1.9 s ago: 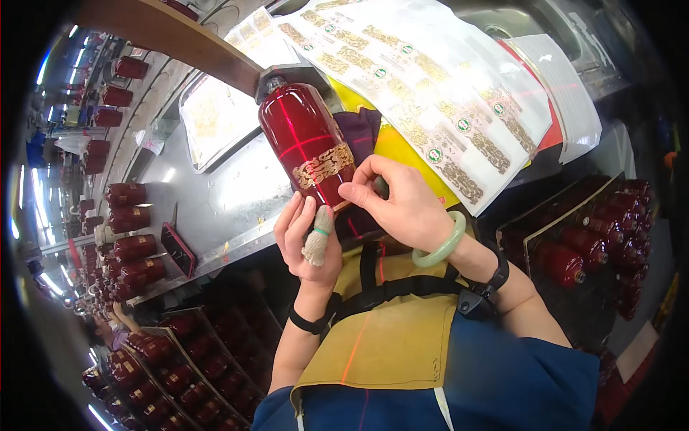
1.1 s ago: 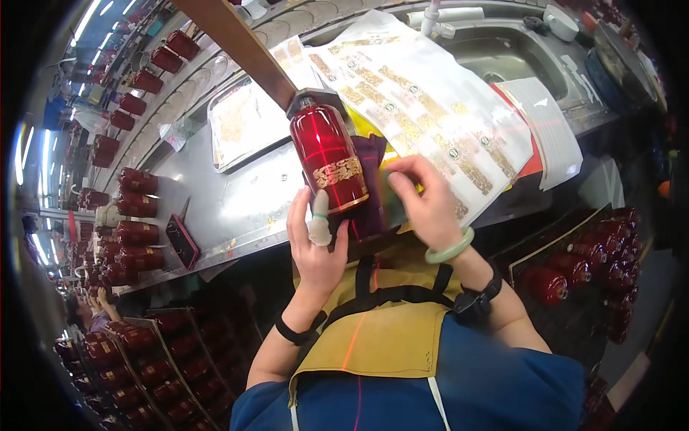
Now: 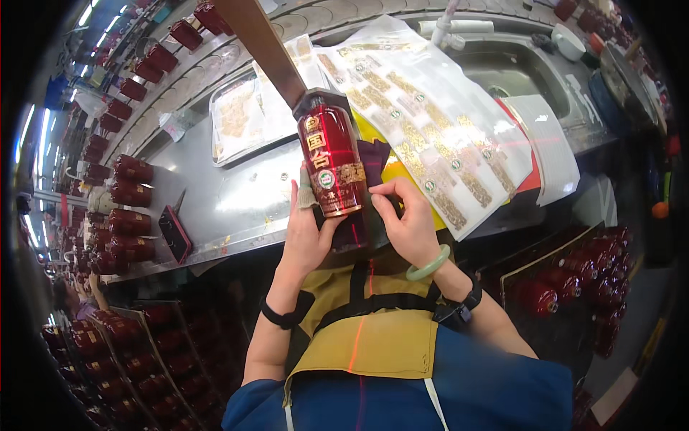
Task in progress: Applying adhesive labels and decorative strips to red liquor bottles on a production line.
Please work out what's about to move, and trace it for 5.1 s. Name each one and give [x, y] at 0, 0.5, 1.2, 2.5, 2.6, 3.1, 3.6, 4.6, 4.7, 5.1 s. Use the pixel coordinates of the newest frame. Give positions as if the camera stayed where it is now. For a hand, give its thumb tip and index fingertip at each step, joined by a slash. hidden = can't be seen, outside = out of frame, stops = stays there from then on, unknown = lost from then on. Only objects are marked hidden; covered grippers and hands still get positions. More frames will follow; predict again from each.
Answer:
small dark squeegee: [378, 219] [378, 215] [373, 225] [380, 120] [336, 126] [340, 143] [343, 159] [372, 143] [361, 145] [346, 128]
left hand: [346, 216]/[306, 164] [344, 212]/[305, 159] [340, 207]/[325, 155] [348, 210]/[296, 162] [351, 211]/[298, 166] [347, 217]/[297, 166] [344, 216]/[295, 167] [359, 214]/[375, 197] [360, 213]/[372, 197] [354, 207]/[308, 164]
right hand: [376, 198]/[377, 194] [375, 195]/[376, 189] [374, 201]/[375, 195] [380, 118]/[370, 103] [359, 129]/[343, 125] [352, 199]/[335, 200] [365, 167]/[345, 162] [379, 153]/[375, 134] [373, 153]/[365, 136] [355, 140]/[345, 124]

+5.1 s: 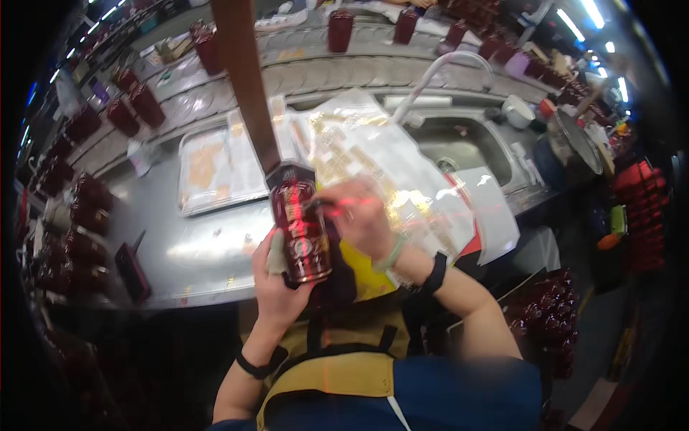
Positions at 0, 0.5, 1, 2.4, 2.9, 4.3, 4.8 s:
red bottle with gold labels: [300, 228] [302, 226] [306, 226] [305, 226] [290, 233] [104, 181] hidden
small dark squeegee: [318, 203] hidden hidden [343, 174] hidden [414, 190] hidden
left hand: [315, 272]/[278, 231] [309, 280]/[270, 231] [310, 278]/[272, 227] [306, 271]/[267, 225] [248, 223]/[265, 209] [114, 168]/[101, 173] [109, 134]/[92, 132]
right hand: [324, 213]/[317, 199] [323, 285]/[311, 286] [329, 272]/[317, 272] [348, 186]/[347, 166] [302, 217]/[298, 206] [395, 179]/[389, 180] [349, 64]/[346, 53]

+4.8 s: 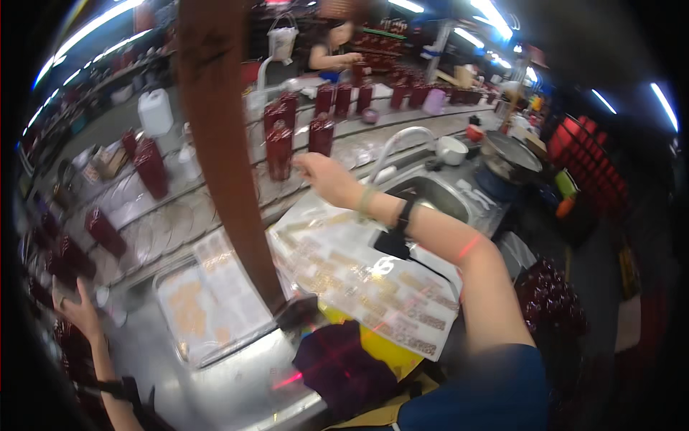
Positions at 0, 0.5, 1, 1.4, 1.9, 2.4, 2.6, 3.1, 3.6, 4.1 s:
small dark squeegee: hidden hidden hidden [405, 173] [307, 382] [300, 297] [299, 257] [301, 163] hidden hidden
plain red bottle: [280, 153] [287, 150] [304, 153] [351, 193] [272, 379] [215, 382] [211, 389] stops
plain red bottle: hidden hidden hidden [146, 338] [182, 390] [170, 385] [170, 389] stops
plain red bottle: hidden hidden hidden hidden [107, 334] [107, 334] [107, 334] [107, 334] [167, 226] [195, 192]
plain red bottle: hidden hidden hidden hidden [138, 309] [138, 309] [138, 309] [138, 309] [221, 174] [232, 171]
left hand: [72, 281]/[54, 278] [90, 213]/[88, 207] [121, 221]/[113, 202] [144, 340]/[105, 305] [190, 382]/[153, 368] [182, 381]/[146, 365] [153, 388]/[114, 350] [112, 237]/[93, 215] [179, 181]/[155, 163] [188, 184]/[161, 171]
right hand: [305, 174]/[298, 163] [289, 144]/[294, 122] [312, 157]/[313, 137] [388, 201]/[376, 158] [318, 393]/[285, 380] [234, 389]/[203, 372] [207, 390]/[181, 377] [281, 159]/[275, 147] [220, 175]/[216, 141] [237, 162]/[236, 148]

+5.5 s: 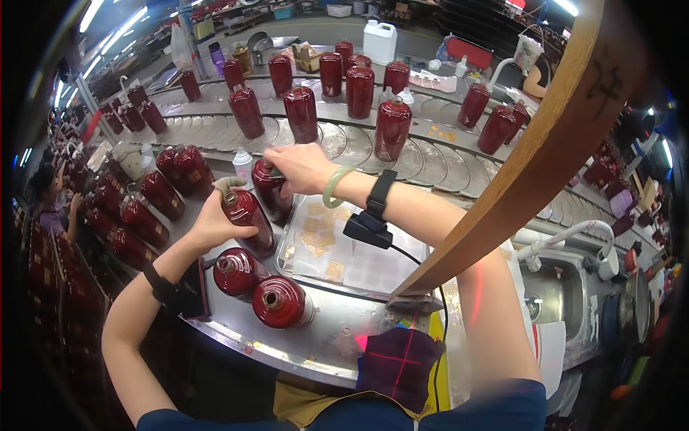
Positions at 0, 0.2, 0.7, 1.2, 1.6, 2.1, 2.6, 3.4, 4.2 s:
red glass bottle: [392, 130] [392, 130] [392, 130] [478, 158] [545, 201] outside [422, 417] [424, 398] [430, 396]
left hand: [255, 231]/[244, 184] [260, 231]/[249, 183] [195, 197]/[186, 159] [254, 356]/[235, 328] [324, 358]/[332, 333] [411, 423]/[427, 346] [381, 362]/[388, 331] [399, 343]/[397, 329] [375, 356]/[362, 319]
right hand: [284, 193]/[274, 161] [280, 181]/[265, 157] [441, 165]/[442, 154] [457, 125]/[468, 121] [494, 149]/[503, 144] [459, 418]/[479, 381] [396, 387]/[436, 335] [416, 361]/[431, 329] [418, 361]/[442, 322]

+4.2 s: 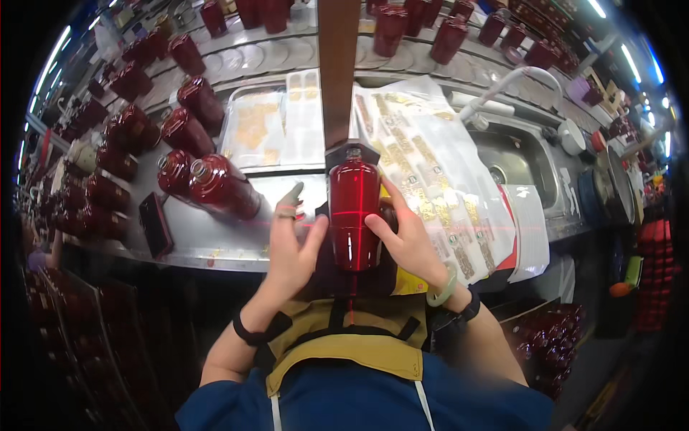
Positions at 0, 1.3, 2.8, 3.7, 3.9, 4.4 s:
small dark squeegee: [388, 215] hidden [390, 209] [398, 207] [395, 208] [389, 210]
left hand: [322, 223]/[299, 189] [329, 120]/[325, 100] [329, 139]/[327, 124] [301, 181]/[307, 169] [294, 173]/[300, 165] [300, 155]/[295, 129]
right hand: [366, 218]/[383, 177] [349, 233]/[376, 181] [338, 229]/[364, 179] [347, 228]/[375, 175] [341, 229]/[370, 176] [354, 275]/[380, 202]

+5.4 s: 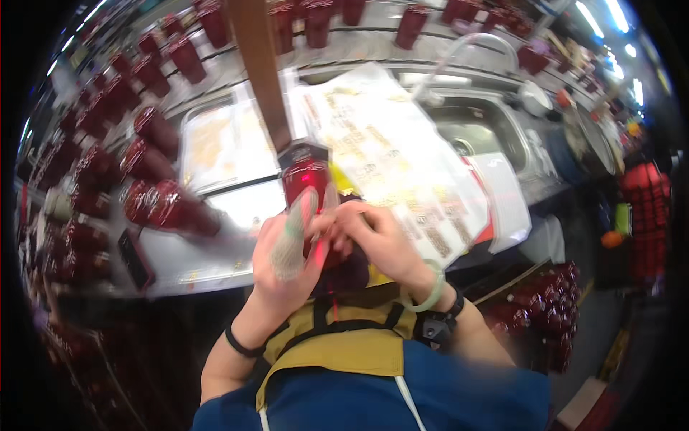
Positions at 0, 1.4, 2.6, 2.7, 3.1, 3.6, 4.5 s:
small dark squeegee: hidden hidden [353, 168] [349, 170] [349, 173] [350, 173] [356, 187]
red glass bottle: [309, 194] [309, 194] [308, 209] [309, 210] [307, 207] stops
gold character label: [326, 215] hidden [317, 199] [318, 201] [318, 205] stops
left hand: [323, 233]/[321, 211] [318, 269]/[280, 222] [319, 212]/[297, 187] [322, 214]/[300, 190] [322, 217]/[296, 188] unknown
right hand: [337, 214]/[325, 222] [451, 122]/[449, 122] [323, 175]/[325, 161] [312, 179]/[321, 168] [313, 180]/[322, 169] [312, 181]/[321, 169] [319, 186]/[329, 170]

